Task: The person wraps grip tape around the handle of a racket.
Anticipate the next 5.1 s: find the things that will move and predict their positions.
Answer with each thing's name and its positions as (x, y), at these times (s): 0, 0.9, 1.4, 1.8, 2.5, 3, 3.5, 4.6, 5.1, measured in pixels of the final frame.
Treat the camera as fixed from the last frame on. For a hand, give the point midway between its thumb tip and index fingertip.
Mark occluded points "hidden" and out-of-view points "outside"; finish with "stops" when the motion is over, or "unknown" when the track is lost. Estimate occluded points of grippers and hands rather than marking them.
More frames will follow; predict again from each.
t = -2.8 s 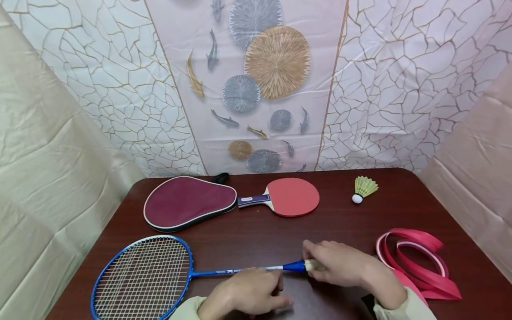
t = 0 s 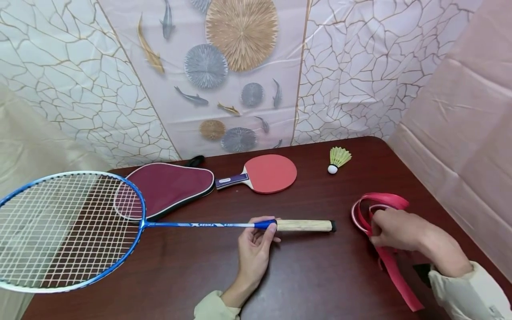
red grip tape: (379, 218) (376, 230) (379, 206) (380, 205) (381, 203) (381, 205) (387, 217) stops
left hand: (278, 221) (274, 220) (275, 219) (276, 220) (278, 222) (278, 221) (278, 226) (284, 230) (284, 230)
right hand: (377, 241) (353, 209) (352, 243) (329, 218) (297, 222) (298, 228) (301, 229) (295, 229) (288, 231)

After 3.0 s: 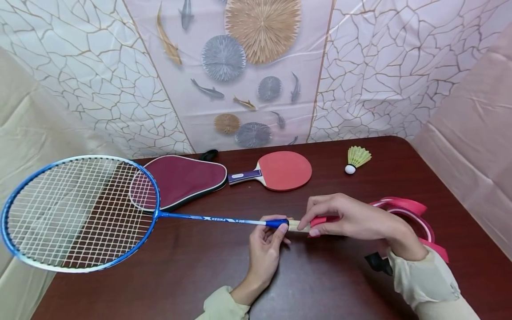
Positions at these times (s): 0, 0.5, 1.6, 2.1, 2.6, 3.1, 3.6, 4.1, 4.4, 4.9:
blue and white badminton racket: (186, 216) (185, 222) (189, 224) (188, 225) (191, 223) (194, 221) (195, 224) (196, 225) (196, 233) (199, 233)
red grip tape: (402, 214) (407, 227) stops
left hand: (290, 220) (289, 226) (295, 230) (295, 231) (298, 233) stops
right hand: (311, 231) (313, 231) (307, 230) (300, 232) (301, 232) (303, 233) (304, 233) (301, 233) (303, 235) (304, 238)

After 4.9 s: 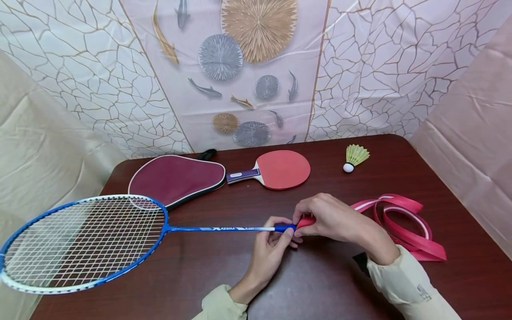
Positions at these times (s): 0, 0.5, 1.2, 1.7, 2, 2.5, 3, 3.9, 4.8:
right hand: (299, 230) (299, 231) (304, 227) (304, 225) (303, 222) (301, 218) (300, 223) (299, 224) (302, 229)

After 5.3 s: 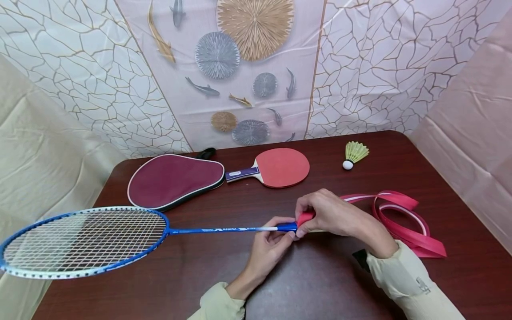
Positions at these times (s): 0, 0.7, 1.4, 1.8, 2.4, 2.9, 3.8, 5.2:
blue and white badminton racket: (196, 231) (193, 238) (193, 241) (193, 240) (193, 246) (195, 245) (193, 252) (194, 245)
right hand: (303, 228) (303, 233) (308, 224) (311, 221) (307, 222) (304, 229) (306, 223) (304, 227)

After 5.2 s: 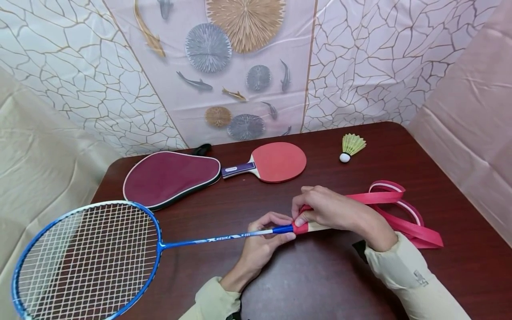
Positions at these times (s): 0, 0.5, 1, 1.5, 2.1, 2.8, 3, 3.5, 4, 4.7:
blue and white badminton racket: (190, 243) (190, 213) (192, 190) (192, 195) (188, 199) (188, 197) (189, 196) (189, 194) (190, 185) (191, 186)
left hand: (297, 228) (287, 221) (281, 216) (280, 215) (278, 214) (279, 215) (280, 213) (281, 211) stops
right hand: (300, 223) (298, 219) (299, 218) (297, 212) (293, 211) (294, 213) stops

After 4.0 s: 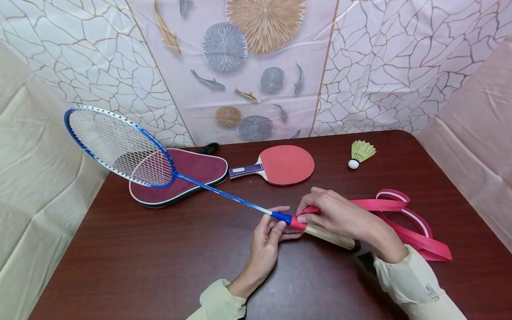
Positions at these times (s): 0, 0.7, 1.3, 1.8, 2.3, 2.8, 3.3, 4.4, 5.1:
blue and white badminton racket: (200, 184) (201, 186) (199, 196) (199, 193) (200, 191) (200, 192) (200, 194) (202, 191) (197, 194)
left hand: (290, 214) (288, 212) (295, 218) (298, 221) (297, 221) (298, 222) (297, 222) (302, 227) (301, 225)

